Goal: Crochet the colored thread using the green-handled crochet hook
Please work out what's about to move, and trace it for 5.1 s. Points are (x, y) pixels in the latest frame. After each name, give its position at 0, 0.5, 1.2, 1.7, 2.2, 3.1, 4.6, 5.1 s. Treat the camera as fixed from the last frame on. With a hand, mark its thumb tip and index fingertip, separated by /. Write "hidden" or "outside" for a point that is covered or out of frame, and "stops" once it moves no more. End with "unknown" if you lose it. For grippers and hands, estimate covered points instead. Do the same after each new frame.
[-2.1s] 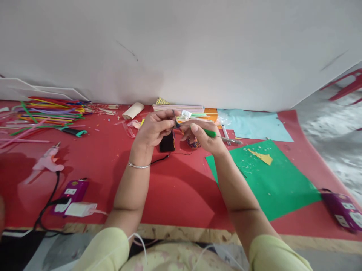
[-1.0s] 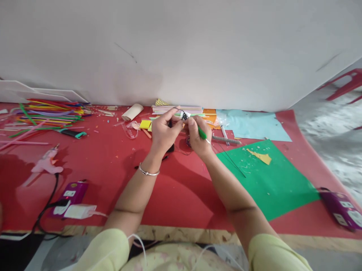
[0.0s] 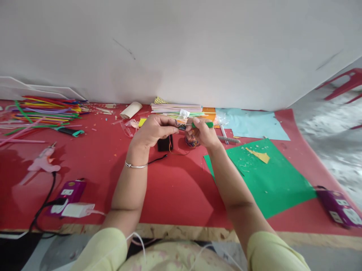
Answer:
green-handled crochet hook: (203, 125) (201, 124) (201, 123) (200, 125) (201, 125) (208, 126) (209, 128) (206, 133)
small crocheted piece of multicolored thread: (182, 128) (182, 124) (183, 123) (180, 119) (182, 128) (184, 132) (182, 130) (178, 127)
left hand: (179, 131)/(178, 129) (178, 128)/(182, 120) (179, 126)/(182, 118) (180, 122)/(179, 114) (178, 132)/(183, 123) (180, 136)/(186, 127) (178, 135)/(183, 127) (178, 131)/(181, 123)
right hand: (194, 117)/(188, 130) (197, 112)/(187, 126) (196, 111)/(187, 126) (188, 115)/(182, 125) (195, 116)/(187, 130) (193, 124)/(192, 135) (191, 125)/(188, 136) (188, 127)/(190, 138)

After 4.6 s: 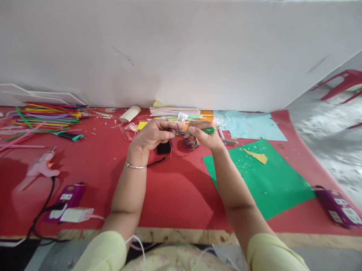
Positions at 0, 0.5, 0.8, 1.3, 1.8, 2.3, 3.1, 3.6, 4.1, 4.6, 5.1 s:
green-handled crochet hook: (205, 130) (202, 136) (196, 140) (188, 141) (192, 140) (193, 141) (200, 132) (200, 129) (191, 124) stops
small crocheted piece of multicolored thread: (179, 132) (176, 130) (173, 128) (176, 122) (176, 127) (171, 127) (173, 128) (178, 122) (180, 123) (176, 120) (175, 122)
left hand: (176, 137)/(180, 130) (175, 134)/(178, 126) (173, 128)/(174, 119) (176, 123)/(176, 115) (175, 128)/(178, 121) (170, 128)/(173, 121) (172, 129)/(174, 121) (179, 125)/(179, 115) (180, 124)/(178, 125) (175, 121)/(175, 120) (174, 119)/(175, 119)
right hand: (188, 127)/(185, 138) (185, 130)/(187, 140) (180, 132)/(176, 135) (177, 131)/(176, 130) (180, 137)/(177, 131) (179, 135)/(173, 129) (187, 124)/(176, 133) (191, 118)/(181, 128) (194, 108)/(182, 127) (192, 111)/(176, 124) (190, 113)/(178, 125)

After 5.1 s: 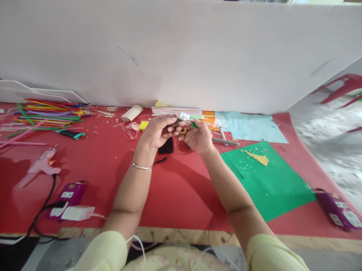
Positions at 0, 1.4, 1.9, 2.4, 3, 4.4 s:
green-handled crochet hook: (196, 126) (187, 218) (185, 162) (185, 157) (186, 156) (183, 157)
small crocheted piece of multicolored thread: (178, 122) (138, 222) (161, 159) (167, 155) (169, 156) (171, 156)
left hand: (178, 119)/(179, 119) outside/(135, 229) (157, 170)/(159, 162) (167, 156)/(165, 157) (170, 154)/(167, 159) (172, 158)/(169, 156)
right hand: (194, 114)/(182, 125) (175, 192)/(147, 223) (180, 146)/(164, 161) (180, 146)/(169, 158) (180, 147)/(171, 158) (179, 146)/(174, 159)

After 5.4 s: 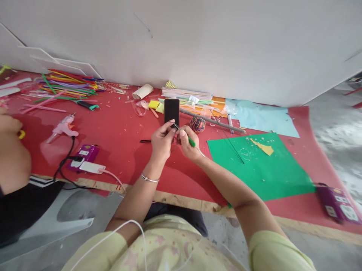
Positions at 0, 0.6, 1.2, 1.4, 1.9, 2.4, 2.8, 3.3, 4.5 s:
green-handled crochet hook: (190, 141) (197, 132) (195, 134) (194, 134) (193, 136) (195, 138) (195, 141) (193, 142) (201, 137)
left hand: (178, 128)/(174, 121) (177, 129)/(178, 122) (179, 127)/(176, 121) (177, 129)/(176, 123) (174, 132)/(174, 127) (173, 132)/(173, 127) (171, 136)/(172, 131) (172, 134)/(173, 129) (174, 134)/(174, 129)
right hand: (181, 131)/(177, 136) (188, 129)/(180, 131) (186, 128)/(180, 132) (187, 131)/(179, 133) (181, 136)/(176, 132) (182, 136)/(176, 134) (182, 140)/(176, 138) (180, 140)/(177, 137) (186, 135)/(179, 135)

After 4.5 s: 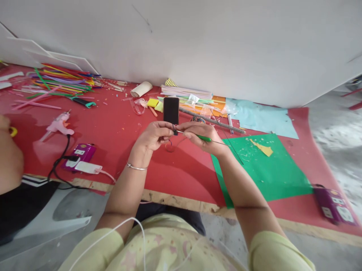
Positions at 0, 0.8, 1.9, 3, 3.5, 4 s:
green-handled crochet hook: (202, 138) (197, 139) (189, 141) (194, 143) (197, 143) (204, 135)
small crocheted piece of multicolored thread: (175, 132) (176, 127) (179, 122) (176, 128) (175, 131) (175, 134)
left hand: (174, 134)/(174, 129) (176, 127)/(174, 122) (179, 124)/(176, 117) (175, 129)/(175, 123) (172, 131)/(173, 127) (173, 134)/(173, 129)

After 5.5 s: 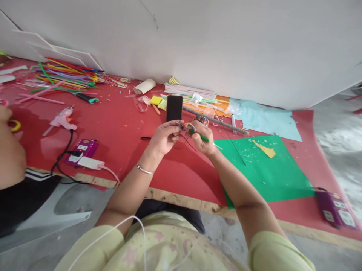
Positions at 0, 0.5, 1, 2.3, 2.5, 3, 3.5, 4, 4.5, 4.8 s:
right hand: (193, 137)/(185, 135) (197, 131)/(184, 135) (192, 135)/(183, 130) (186, 127)/(184, 127) (179, 137)/(183, 130) (188, 126)/(187, 129) (190, 129)/(183, 135) (191, 128)/(185, 135) stops

